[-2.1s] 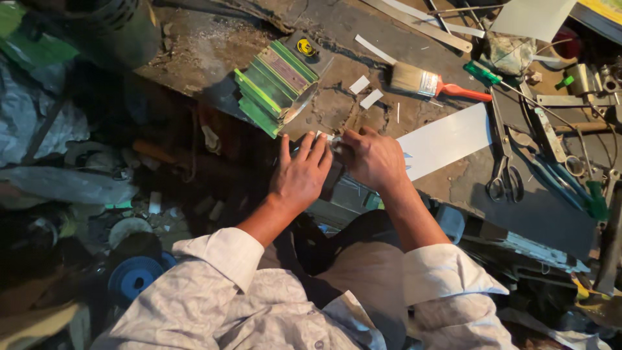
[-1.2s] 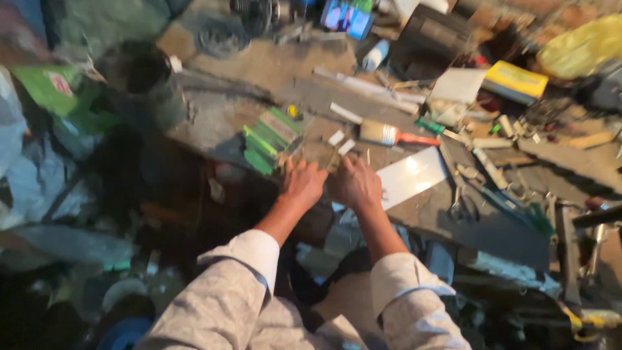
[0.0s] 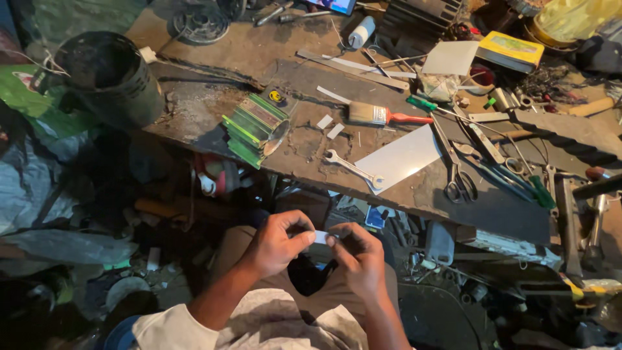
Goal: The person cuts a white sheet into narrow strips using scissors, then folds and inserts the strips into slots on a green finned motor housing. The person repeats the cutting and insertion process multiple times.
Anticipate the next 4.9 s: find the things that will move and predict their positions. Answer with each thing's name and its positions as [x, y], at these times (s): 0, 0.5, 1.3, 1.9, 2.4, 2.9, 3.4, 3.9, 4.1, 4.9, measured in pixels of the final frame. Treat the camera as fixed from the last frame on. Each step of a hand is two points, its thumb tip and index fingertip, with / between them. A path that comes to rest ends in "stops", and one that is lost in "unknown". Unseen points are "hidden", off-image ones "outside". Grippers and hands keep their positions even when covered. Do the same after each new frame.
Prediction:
small white strip: [321, 237] [315, 249] [312, 242] [288, 130] hidden hidden hidden hidden hidden hidden
left hand: [312, 235]/[310, 235] [303, 243]/[301, 242] [307, 245]/[307, 230] [289, 103]/[284, 83] [288, 98]/[283, 77] [286, 99]/[283, 78] [287, 98]/[283, 78] [286, 99]/[282, 78] [285, 98]/[283, 78] [292, 99]/[289, 79]
right hand: [331, 239]/[333, 239] [318, 266]/[324, 239] [317, 250]/[317, 239] [288, 138]/[292, 129] [280, 120]/[285, 112] [279, 120]/[276, 102] [277, 117]/[278, 102] [280, 119]/[283, 112] [277, 116]/[281, 108] [291, 112]/[300, 104]

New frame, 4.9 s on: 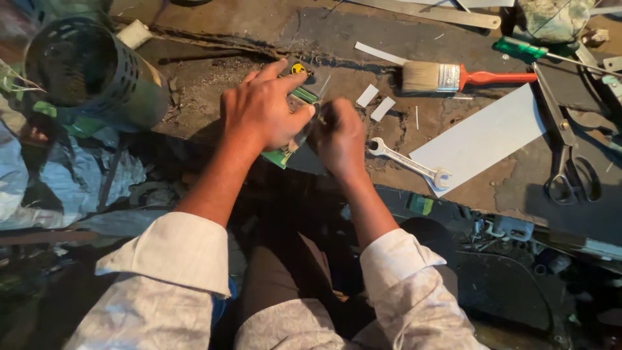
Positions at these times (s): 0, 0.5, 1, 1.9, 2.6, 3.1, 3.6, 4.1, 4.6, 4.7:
green finned motor housing: [287, 126] [288, 122] [287, 120] [281, 115] [281, 113] [279, 112] [277, 113] [279, 114] [275, 125] [275, 125]
left hand: [310, 110]/[303, 72] [309, 103]/[300, 65] [311, 103]/[302, 65] [287, 102]/[292, 96] [293, 97]/[296, 97] [289, 89]/[294, 95] [281, 95]/[285, 96] [263, 84]/[272, 97] [213, 192]/[205, 172] [225, 215]/[218, 189]
right hand: [312, 122]/[324, 109] [311, 117]/[338, 96] [311, 116]/[341, 95] [339, 116]/[364, 83] [345, 111]/[369, 82] [336, 110]/[362, 77] [319, 114]/[342, 78] [299, 119]/[322, 78] [332, 112]/[348, 95] [347, 113]/[364, 93]

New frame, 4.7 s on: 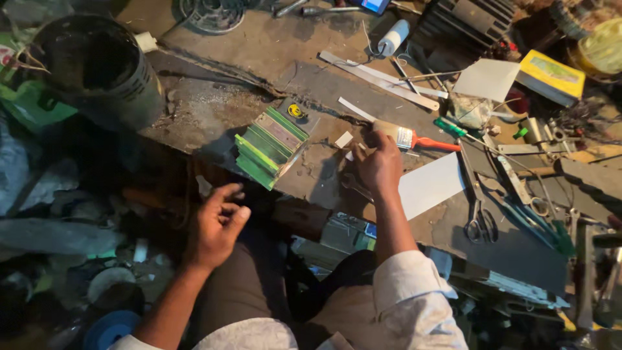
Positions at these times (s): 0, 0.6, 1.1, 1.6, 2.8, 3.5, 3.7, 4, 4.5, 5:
small white strip: [357, 153] [357, 154] [321, 288] [325, 319] outside outside outside outside outside outside
left hand: [246, 210]/[241, 188] [264, 290]/[263, 269] [328, 332]/[330, 321] outside outside outside outside outside outside outside
right hand: [349, 146]/[363, 134] [376, 157]/[386, 153] [343, 316]/[347, 318] outside outside outside outside outside outside outside

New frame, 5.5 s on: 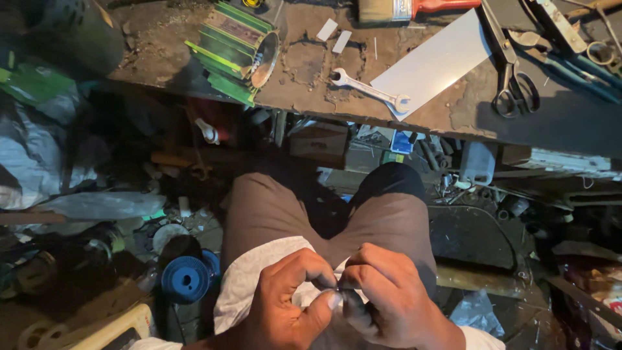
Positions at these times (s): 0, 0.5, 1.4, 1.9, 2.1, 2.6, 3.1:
small white strip: [339, 292] [325, 304] [313, 322] [316, 278] [303, 278] [314, 268] [318, 280]
left hand: [328, 303]/[325, 287] [324, 294]/[324, 292] [309, 313]/[312, 309] [307, 294]/[310, 284] [302, 276]/[306, 271] [308, 273]/[308, 267] [312, 280]/[305, 277]
right hand: [342, 296]/[349, 280] [334, 300]/[342, 294] [329, 306]/[338, 302] [336, 283]/[338, 279] [328, 291]/[334, 284] [343, 268]/[342, 264] [328, 281]/[334, 278]

